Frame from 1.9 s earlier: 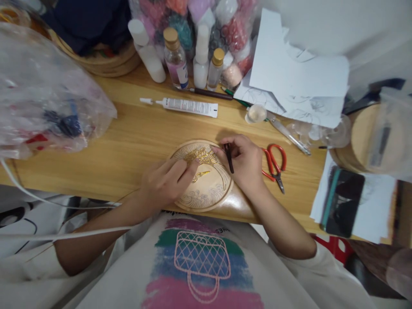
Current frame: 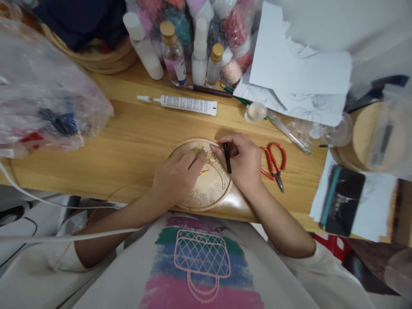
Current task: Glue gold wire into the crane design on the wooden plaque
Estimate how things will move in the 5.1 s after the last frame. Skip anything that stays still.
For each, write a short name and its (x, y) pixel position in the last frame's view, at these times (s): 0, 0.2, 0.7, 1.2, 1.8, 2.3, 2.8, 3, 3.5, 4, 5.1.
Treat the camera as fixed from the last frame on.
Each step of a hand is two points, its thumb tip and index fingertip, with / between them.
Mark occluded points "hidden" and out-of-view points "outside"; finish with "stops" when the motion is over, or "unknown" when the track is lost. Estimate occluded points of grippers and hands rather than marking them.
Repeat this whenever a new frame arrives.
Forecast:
black tweezers: (227, 158) (227, 158) (231, 159) (239, 158) (235, 156) (231, 166) stops
red-handled scissors: (275, 165) (275, 165) (275, 165) (275, 165) (275, 165) (275, 165) (272, 158) (291, 151) hidden hidden hidden
thin gold wire strand: (113, 194) (114, 193) (113, 192) (114, 189) (117, 186) (118, 183) stops
right hand: (210, 142)/(217, 143) (211, 144)/(216, 144) (218, 147)/(218, 144) (225, 146)/(224, 145) (247, 142)/(233, 139) (265, 159)/(274, 149) (269, 161)/(273, 160) (281, 153)/(287, 150) (272, 148)/(245, 150) (246, 151)/(231, 157) (232, 156)/(225, 162)

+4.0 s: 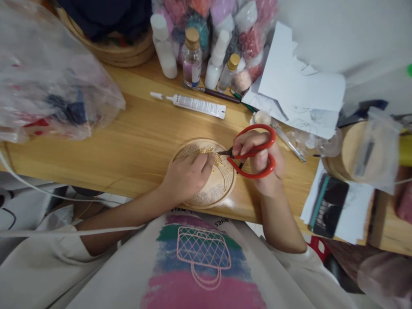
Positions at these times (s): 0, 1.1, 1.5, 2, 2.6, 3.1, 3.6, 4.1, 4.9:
red-handled scissors: hidden hidden (237, 157) hidden (279, 162) (308, 169) (307, 167) (301, 163) hidden
thin gold wire strand: (127, 175) (125, 174) (125, 175) (125, 177) (116, 173) (123, 164) (125, 161) (125, 161) (119, 157)
left hand: (208, 163)/(211, 156) (208, 162)/(211, 156) (208, 162)/(210, 156) (207, 163)/(210, 156) (209, 165)/(213, 157) (207, 168)/(212, 160) (208, 166)/(214, 159) (210, 167)/(214, 160) (214, 174)/(224, 166)
right hand: (258, 154)/(241, 158) (243, 158)/(235, 163) (235, 156)/(231, 160) (231, 158)/(229, 162) (285, 141)/(268, 155) (289, 151)/(268, 162) (283, 147)/(262, 161) (283, 144)/(262, 159) unknown

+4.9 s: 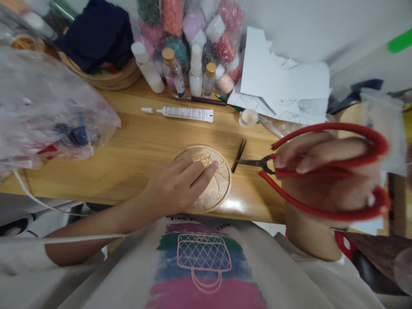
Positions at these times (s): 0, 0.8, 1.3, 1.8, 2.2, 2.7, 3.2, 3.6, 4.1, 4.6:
red-handled scissors: (277, 175) hidden hidden hidden (246, 155) (247, 143) (264, 149) (255, 146) (248, 141) (248, 141)
thin gold wire strand: (113, 170) (98, 179) (90, 184) (93, 184) hidden hidden hidden (138, 123) (149, 128) (152, 129)
left hand: (205, 175)/(215, 167) (207, 195)/(224, 177) (207, 198)/(223, 182) (204, 192)/(219, 183) (199, 155)/(206, 151) (228, 176)/(229, 182) (219, 163)/(220, 165) (216, 162)/(219, 170) stops

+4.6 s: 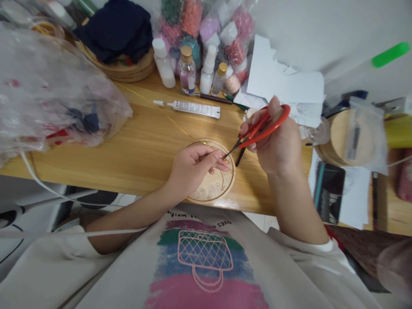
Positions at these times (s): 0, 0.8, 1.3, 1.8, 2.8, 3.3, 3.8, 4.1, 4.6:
red-handled scissors: (259, 130) (260, 131) (261, 129) (251, 129) (291, 121) (268, 160) (286, 165) stops
thin gold wire strand: (167, 118) (167, 120) (172, 125) (164, 127) (221, 159) (204, 126) (204, 127) (203, 129) hidden
left hand: (224, 151)/(225, 159) (225, 150)/(225, 157) (235, 157)/(229, 156) (232, 129)/(234, 151) (226, 130)/(235, 147) (205, 105)/(218, 117) (205, 105)/(217, 118) (206, 104)/(217, 118) (204, 97)/(213, 117)
right hand: (285, 76)/(254, 123) (281, 83)/(252, 124) (278, 79)/(255, 122) (261, 81)/(248, 123) (323, 83)/(281, 120) (264, 163)/(263, 160) (252, 145)/(249, 143) (229, 122)/(224, 120) (211, 117)/(208, 112)

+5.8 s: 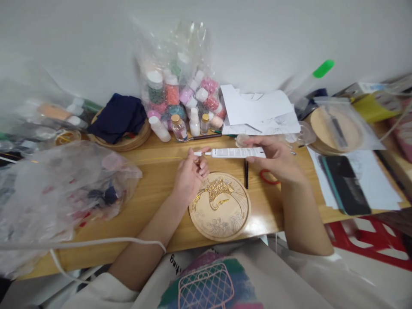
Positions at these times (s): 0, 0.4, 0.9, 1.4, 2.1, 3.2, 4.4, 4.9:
white glue tube: (237, 153) (230, 142) (242, 139) (240, 144) (275, 161) (259, 167) stops
small white glue cap: (198, 154) (198, 143) (207, 139) (206, 149) (210, 142) (216, 145) stops
left hand: (191, 145)/(208, 150) (177, 145)/(210, 151) (184, 131)/(218, 149) (198, 131)/(215, 154) (207, 130)/(231, 136) (214, 133)/(238, 139) (210, 130)/(238, 144) (214, 130)/(238, 144)
right hand: (244, 158)/(246, 144) (251, 139)/(246, 138) (261, 134)/(255, 134) (256, 139)/(251, 137) (269, 145)/(271, 158) (247, 160)/(248, 170) (249, 161)/(249, 170) (250, 160)/(250, 169)

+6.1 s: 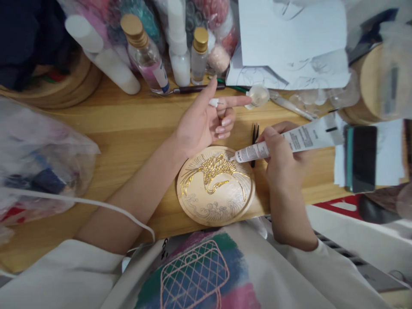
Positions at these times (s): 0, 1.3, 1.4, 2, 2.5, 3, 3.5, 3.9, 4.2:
white glue tube: (290, 142) (262, 104) (255, 105) (340, 90) hidden hidden hidden hidden hidden
small white glue cap: (214, 102) (217, 109) (219, 110) hidden hidden hidden hidden hidden hidden
left hand: (205, 77)/(251, 103) (226, 76)/(239, 115) (231, 77)/(238, 118) unknown
right hand: (265, 129)/(263, 143) (282, 102)/(265, 110) (278, 104)/(259, 111) (394, 116)/(339, 102) unknown

